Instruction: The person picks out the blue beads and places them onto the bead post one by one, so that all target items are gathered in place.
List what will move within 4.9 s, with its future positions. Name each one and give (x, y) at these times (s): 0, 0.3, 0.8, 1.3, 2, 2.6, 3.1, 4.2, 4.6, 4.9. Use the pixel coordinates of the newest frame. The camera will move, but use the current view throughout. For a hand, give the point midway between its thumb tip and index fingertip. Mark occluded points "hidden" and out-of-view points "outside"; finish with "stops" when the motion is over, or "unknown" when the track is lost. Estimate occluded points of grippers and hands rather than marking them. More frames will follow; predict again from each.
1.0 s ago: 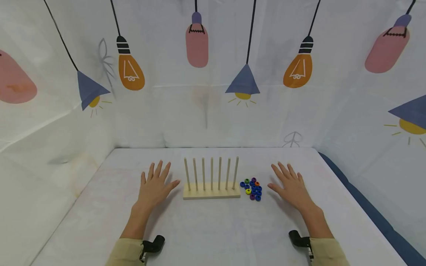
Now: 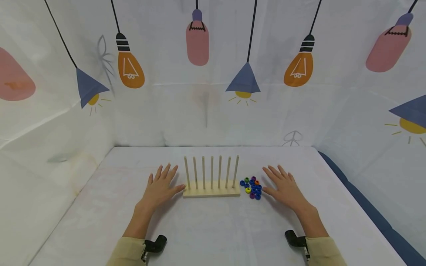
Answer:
blue bead: (260, 187) (260, 187) (260, 187) (260, 187) (260, 187) (261, 188) (261, 188) (263, 188) (259, 184) (252, 181)
left hand: (180, 178) (182, 180) (186, 182) (189, 185) (194, 188) stops
right hand: (265, 180) (264, 183) (263, 186) (262, 188) (262, 191) (262, 192) (263, 193) (265, 191) (260, 187) (255, 183)

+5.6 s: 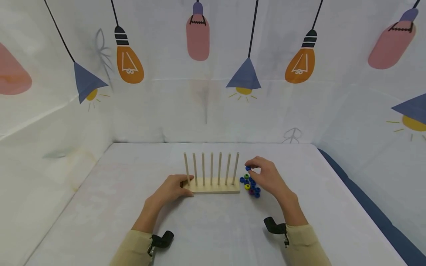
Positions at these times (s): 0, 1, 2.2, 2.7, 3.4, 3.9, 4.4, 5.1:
blue bead: (248, 168) (241, 156) (238, 152) (237, 154) (237, 159) (235, 163) (235, 167) (234, 170)
right hand: (248, 170) (241, 157) (237, 153) (237, 156) (237, 162) (236, 166) (235, 169) (234, 172)

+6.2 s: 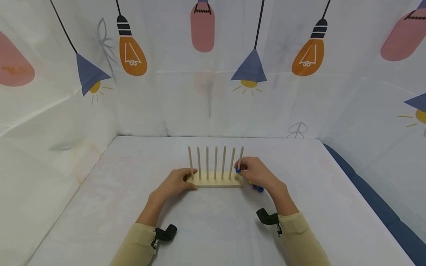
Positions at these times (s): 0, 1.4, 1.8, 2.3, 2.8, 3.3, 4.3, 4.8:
right hand: (238, 173) (238, 178) (237, 179) (238, 180) (239, 180) (246, 177) stops

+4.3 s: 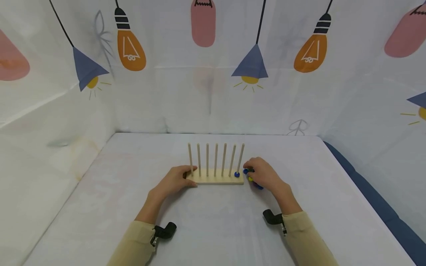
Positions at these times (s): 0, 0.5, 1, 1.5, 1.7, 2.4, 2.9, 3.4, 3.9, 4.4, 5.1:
blue bead: (246, 171) (244, 172) (245, 173) (245, 171) (245, 169) (247, 165) (247, 160) (247, 157) (246, 154) stops
right hand: (247, 173) (246, 175) (246, 176) (246, 173) (247, 171) (247, 167) (247, 162) (247, 159) (247, 156) (246, 153) (247, 152)

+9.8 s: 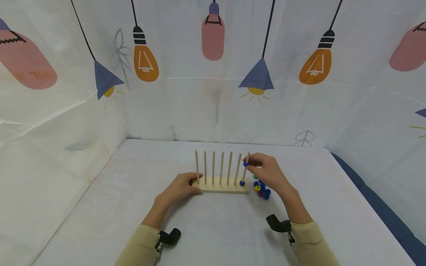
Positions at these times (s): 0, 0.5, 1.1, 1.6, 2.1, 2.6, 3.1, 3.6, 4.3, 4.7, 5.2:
blue bead: (246, 164) (245, 168) (245, 171) (244, 172) (244, 173) (243, 176) (243, 179) stops
right hand: (247, 166) (246, 170) (245, 173) (245, 174) (245, 176) (244, 179) (243, 181) (244, 183) (244, 184) (248, 181) (255, 180)

